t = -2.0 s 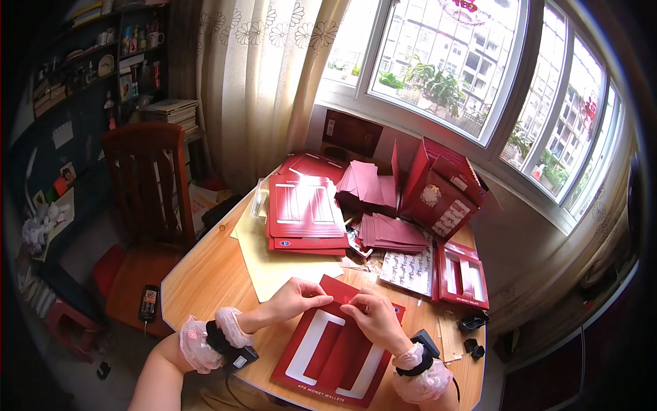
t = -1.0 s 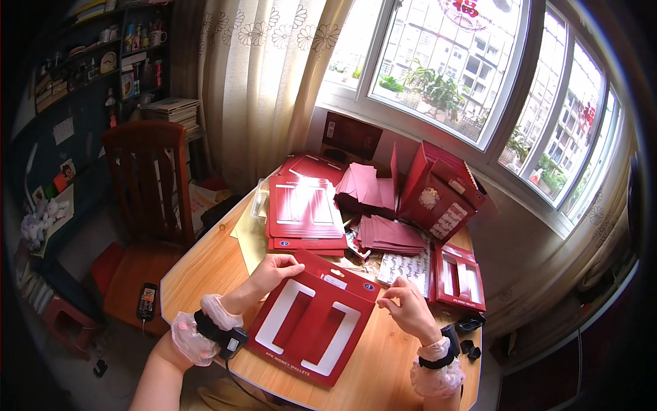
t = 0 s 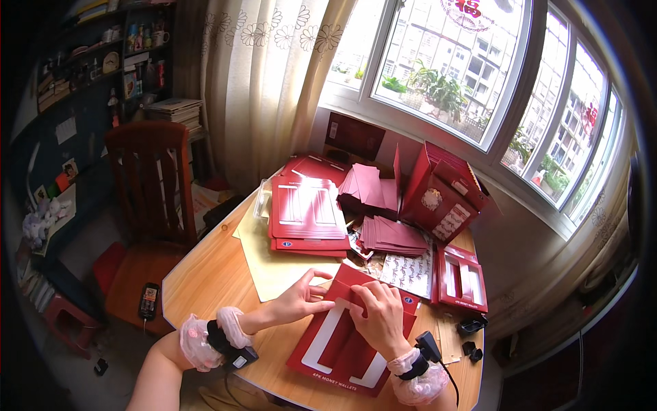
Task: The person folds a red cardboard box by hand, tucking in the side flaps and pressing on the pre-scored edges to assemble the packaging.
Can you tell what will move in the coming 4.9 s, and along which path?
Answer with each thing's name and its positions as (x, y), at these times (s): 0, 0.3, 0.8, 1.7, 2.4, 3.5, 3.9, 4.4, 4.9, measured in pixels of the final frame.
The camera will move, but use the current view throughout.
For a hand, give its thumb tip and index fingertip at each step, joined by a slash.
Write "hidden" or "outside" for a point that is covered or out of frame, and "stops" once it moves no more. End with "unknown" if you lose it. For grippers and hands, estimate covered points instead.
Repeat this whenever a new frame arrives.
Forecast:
red cardboard box with two windows: (351, 332) (352, 331) (357, 341) (354, 355) (356, 345) (347, 344) (351, 342) (350, 343) (345, 339)
left hand: (333, 302)/(335, 277) (335, 302)/(336, 278) (340, 316)/(345, 290) (334, 301)/(344, 286) (328, 293)/(342, 287) (333, 298)/(342, 287) (333, 302)/(342, 290) (335, 306)/(342, 293) (334, 305)/(339, 298)
right hand: (354, 303)/(355, 286) (359, 301)/(359, 286) (357, 302)/(360, 298) (353, 308)/(358, 308) (355, 299)/(362, 305) (340, 305)/(346, 293) (342, 307)/(349, 291) (342, 312)/(352, 298) (340, 311)/(350, 300)

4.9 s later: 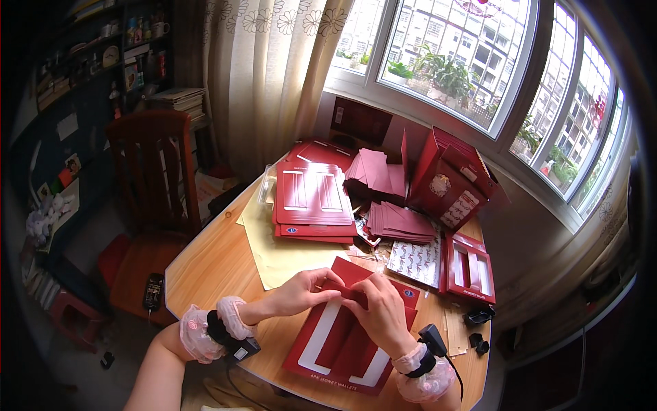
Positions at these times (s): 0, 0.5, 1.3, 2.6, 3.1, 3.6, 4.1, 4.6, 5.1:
red cardboard box with two windows: (350, 329) (342, 329) (334, 315) (337, 317) (359, 316) (353, 312) (338, 319) (335, 319) (332, 322)
left hand: (339, 293)/(344, 286) (341, 294)/(343, 288) (328, 274)/(328, 269) (326, 273)/(327, 271) (324, 270)/(333, 271) (327, 273)/(332, 271) (328, 286)/(334, 277) stops
right hand: (344, 300)/(355, 288) (341, 300)/(353, 289) (374, 298)/(376, 282) (382, 289)/(388, 274) (393, 284)/(389, 282) (386, 287)/(384, 281) (379, 302)/(378, 290) (363, 302)/(371, 290) (362, 306)/(370, 295)

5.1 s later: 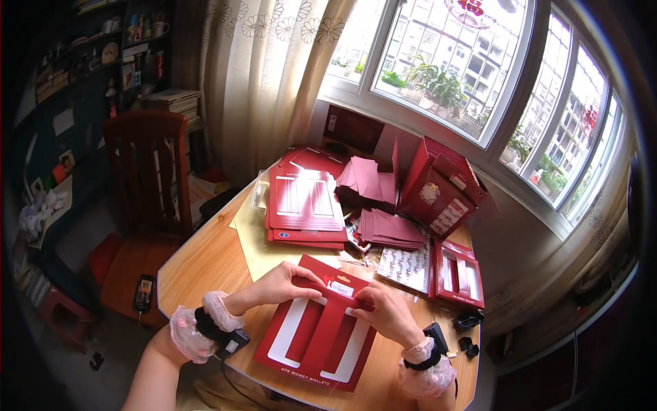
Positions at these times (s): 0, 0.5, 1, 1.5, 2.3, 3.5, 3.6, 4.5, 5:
red cardboard box with two windows: (322, 325) (321, 323) (321, 320) (317, 333) (312, 337) (313, 339) stops
left hand: (319, 294)/(323, 286) (318, 291)/(321, 284) (316, 291)/(317, 284) (345, 308)/(342, 291) (339, 311)/(335, 299) (335, 315)/(332, 305) (335, 315)/(332, 305) (335, 312)/(321, 305) (333, 311)/(321, 303)
right hand: (351, 310)/(359, 299) (349, 307)/(358, 294) (352, 304)/(359, 291) (344, 307)/(351, 296) (346, 314)/(356, 304) (342, 315)/(351, 308) stops

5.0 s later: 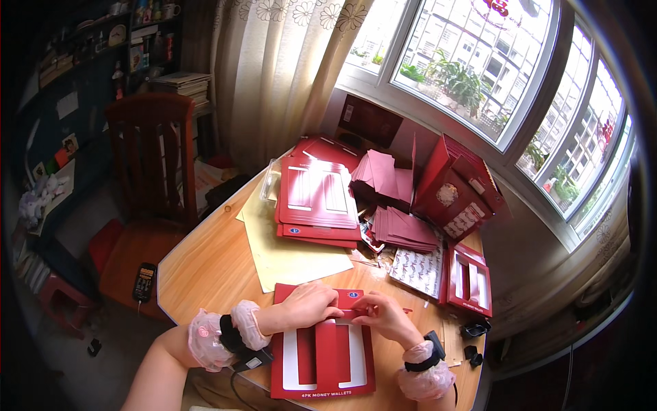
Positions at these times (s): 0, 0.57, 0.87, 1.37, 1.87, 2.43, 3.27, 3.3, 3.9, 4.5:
red cardboard box with two windows: (322, 342) (322, 343) (324, 344) (342, 340) (347, 332) (346, 334) (346, 334) (346, 334) (337, 345) (336, 352)
left hand: (341, 313)/(329, 303) (331, 313)/(318, 303) (321, 314)/(309, 304) (330, 319)/(314, 314) (332, 315)/(314, 317) (335, 312)/(318, 314) (337, 307)/(324, 306) (337, 307)/(324, 306) (341, 303)/(331, 300) (349, 317)/(341, 309)
right hand: (354, 318)/(357, 307) (363, 307)/(362, 306) (359, 305)/(363, 304) (341, 343)/(348, 326) (344, 331)/(346, 324) (350, 339)/(356, 332) (336, 327)/(344, 320) (336, 327)/(343, 320) (337, 326)/(340, 322) (352, 311)/(353, 306)

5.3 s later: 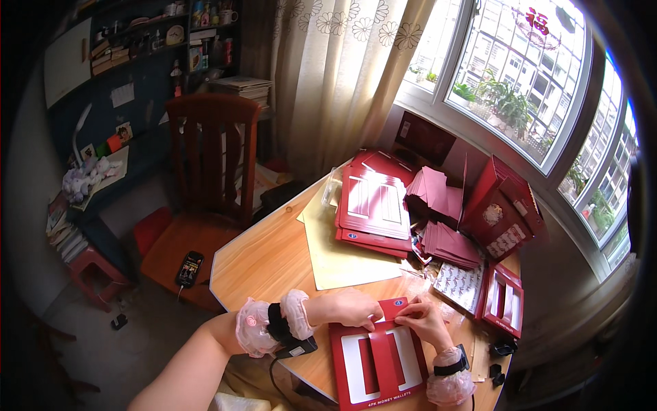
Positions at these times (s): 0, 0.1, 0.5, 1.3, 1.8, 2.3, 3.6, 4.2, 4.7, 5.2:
red cardboard box with two windows: (377, 356) (377, 355) (376, 355) (378, 355) (393, 349) (393, 347) (391, 351) (393, 351) (404, 344) (409, 327)
left hand: (373, 329)/(368, 320) (373, 329)/(369, 319) (372, 328)/(369, 320) (374, 329)/(372, 319) (373, 323)/(366, 311) (365, 321)/(357, 309) (354, 319)/(346, 313) (354, 319)/(347, 315) (368, 322)/(358, 320) (394, 312)/(396, 313)
right hand: (394, 318)/(396, 313) (394, 318)/(397, 314) (386, 319)/(389, 314) (397, 321)/(399, 316) (413, 315)/(414, 312) (414, 314)/(415, 311) (411, 316)/(415, 313) (386, 341)/(402, 338) (405, 345)/(412, 338) (408, 332)/(416, 327)

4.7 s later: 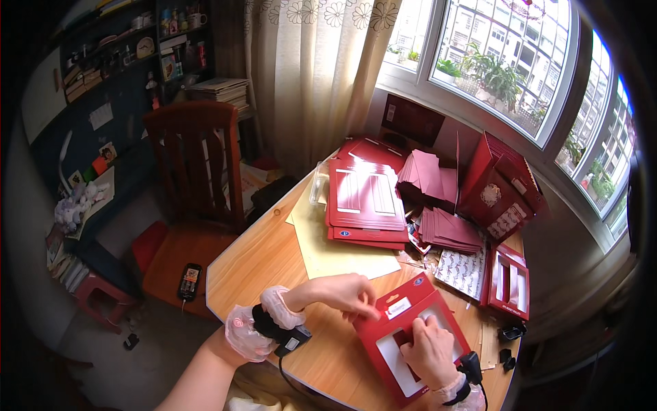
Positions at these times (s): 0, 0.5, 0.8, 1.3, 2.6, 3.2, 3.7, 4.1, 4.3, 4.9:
red cardboard box with two windows: (410, 340) (413, 322) (405, 322) (400, 324) (396, 343) (416, 330) (437, 288) (429, 287) (428, 281) (421, 276)
left hand: (370, 321)/(359, 320) (395, 309)/(398, 308) (385, 318)/(393, 310) (394, 311)/(398, 296) (392, 331)/(396, 314) (386, 326)/(401, 292) (397, 293)/(407, 279) (401, 282)/(412, 274) (398, 274)/(404, 265) (387, 258)/(389, 249)
right hand: (411, 341)/(417, 332) (413, 328)/(420, 323) (404, 326)/(414, 320) (399, 331)/(404, 322) (425, 316)/(422, 298) (448, 298)/(448, 287) (468, 294)/(475, 289) (451, 291)/(456, 283) (449, 286)/(455, 277) (460, 279)/(464, 272)

